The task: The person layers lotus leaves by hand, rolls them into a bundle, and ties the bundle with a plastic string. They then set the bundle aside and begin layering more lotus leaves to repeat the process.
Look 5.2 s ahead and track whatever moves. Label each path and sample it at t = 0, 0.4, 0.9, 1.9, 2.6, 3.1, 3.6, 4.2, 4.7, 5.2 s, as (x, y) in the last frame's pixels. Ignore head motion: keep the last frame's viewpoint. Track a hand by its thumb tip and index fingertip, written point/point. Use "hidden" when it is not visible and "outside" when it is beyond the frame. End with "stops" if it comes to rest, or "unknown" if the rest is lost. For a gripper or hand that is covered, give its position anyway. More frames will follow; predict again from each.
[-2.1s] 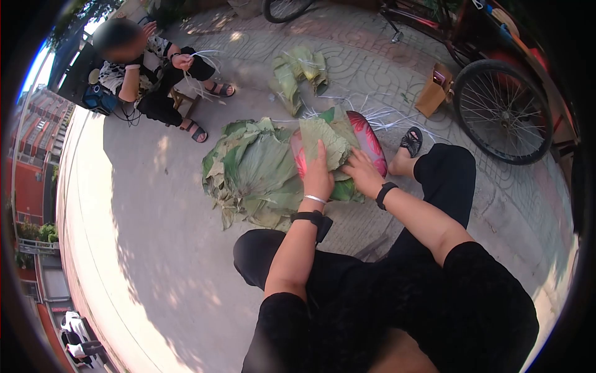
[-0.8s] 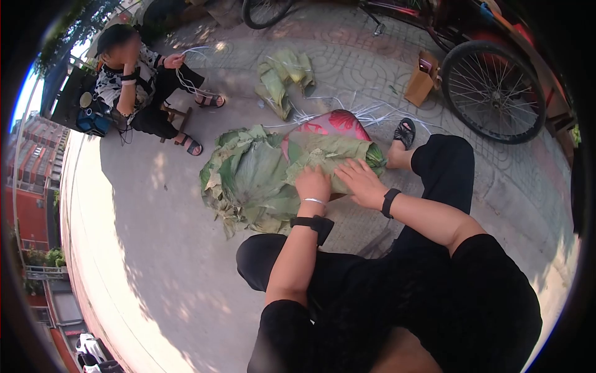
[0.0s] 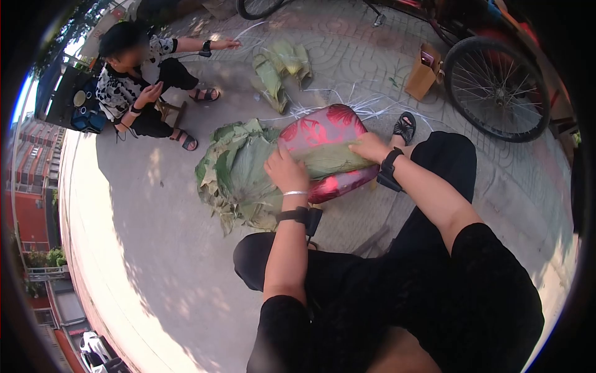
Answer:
rolled lotus leaf bundle: (331, 160) (337, 160) (345, 149) (308, 132) (318, 167) (334, 170) (331, 169) stops
white plastic string: hidden hidden (373, 106) (337, 112) (351, 143) (317, 162) (312, 157) (306, 156) (308, 158) (306, 162)
left hand: (306, 161)/(288, 148) (335, 166)/(326, 146) (333, 161)/(328, 136) (306, 143)/(301, 129) (318, 165)/(312, 162) (322, 167)/(312, 162) (318, 161)/(301, 137) (316, 168)/(297, 154) (311, 168)/(297, 156) (309, 170)/(299, 160)
right hand: (350, 148)/(357, 147) (348, 153)/(343, 139) (374, 101)/(373, 100) (316, 110)/(312, 109) (339, 141)/(326, 138) (315, 155)/(315, 158) (317, 164)/(315, 166) (317, 165)/(314, 158) (316, 166)/(315, 167) (316, 166)/(314, 166)

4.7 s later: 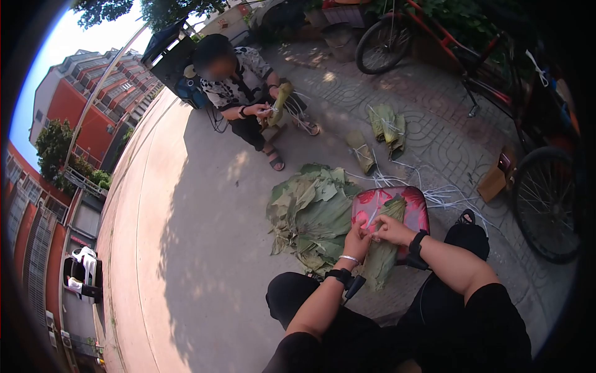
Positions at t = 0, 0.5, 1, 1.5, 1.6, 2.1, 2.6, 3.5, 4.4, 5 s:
white plastic string: (372, 226) (369, 228) (367, 235) (371, 228) (370, 228) (369, 229) (369, 230) (370, 233) (373, 241) (375, 246)
left hand: (370, 234)/(364, 220) (369, 235)/(364, 223) (362, 234)/(358, 227) (374, 220)/(371, 210) (371, 220)/(369, 210) (376, 234)/(369, 218) (372, 233)/(365, 221) (372, 232)/(366, 220) (362, 232)/(356, 225) (383, 246)/(384, 232)
right hand: (375, 234)/(374, 235) (375, 235)/(373, 234) (371, 231)/(372, 234) (373, 236)/(371, 237) (374, 234)/(371, 237) (374, 228)/(377, 229) (376, 234)/(372, 229) (375, 234)/(374, 229) (397, 231)/(407, 236) (402, 237)/(396, 207)

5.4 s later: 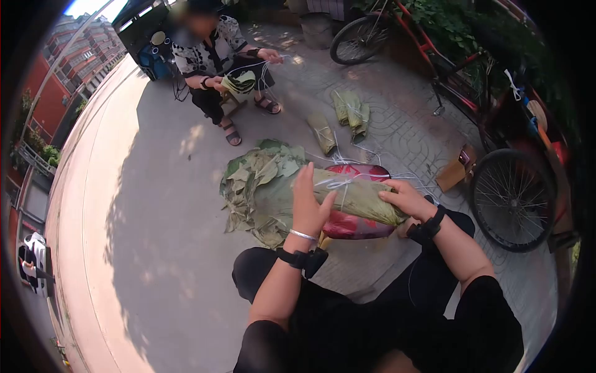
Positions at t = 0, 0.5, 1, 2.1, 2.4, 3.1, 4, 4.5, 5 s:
rolled lotus leaf bundle: (354, 196) (346, 148) (324, 136) stops
white plastic string: (343, 186) (350, 138) (323, 132) stops
layered large lotus leaves: (277, 198) (277, 198) (277, 198) (283, 191) (286, 197) (308, 157) (285, 191) stops
left hand: (334, 195)/(319, 170) (338, 234)/(333, 225) (313, 194)/(309, 190) (263, 177)/(262, 171) (264, 179)/(262, 173) (265, 177)/(264, 171) (261, 177)/(257, 169) (254, 170)/(250, 163) (262, 168)/(260, 163)
right hand: (379, 196)/(375, 192) (342, 143)/(337, 148) (301, 158)/(302, 159) (259, 197)/(260, 190) (273, 184)/(275, 181) (309, 127)/(306, 130) (260, 199)/(262, 193) (259, 205)/(260, 193) (263, 196)/(266, 190)

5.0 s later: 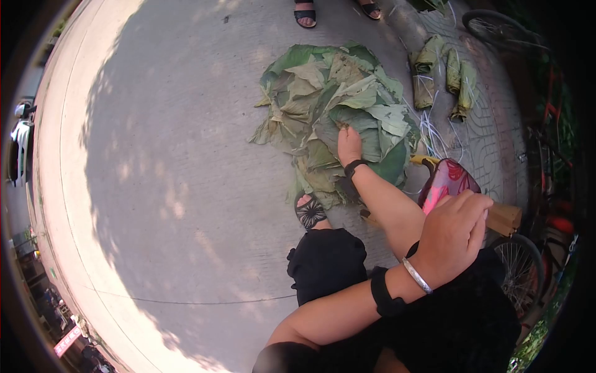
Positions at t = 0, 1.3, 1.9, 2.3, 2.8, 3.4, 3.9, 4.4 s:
layered large lotus leaves: (370, 133) (360, 136) (372, 123) (490, 120) (547, 291) (499, 287) (495, 269) (497, 276)
left hand: (480, 212)/(486, 203) (462, 205)/(470, 191) (472, 205)/(478, 196) (485, 205)/(489, 197) (483, 228)/(485, 222) (435, 247)/(449, 238) (437, 246)/(450, 238) (441, 250)/(449, 243)
right hand: (343, 130)/(347, 121) (316, 127)/(331, 114) (387, 108)/(377, 104) (506, 108)/(492, 97) (494, 219)/(487, 205) (445, 274)/(448, 258) (478, 236)/(473, 237) (482, 234)/(487, 228)

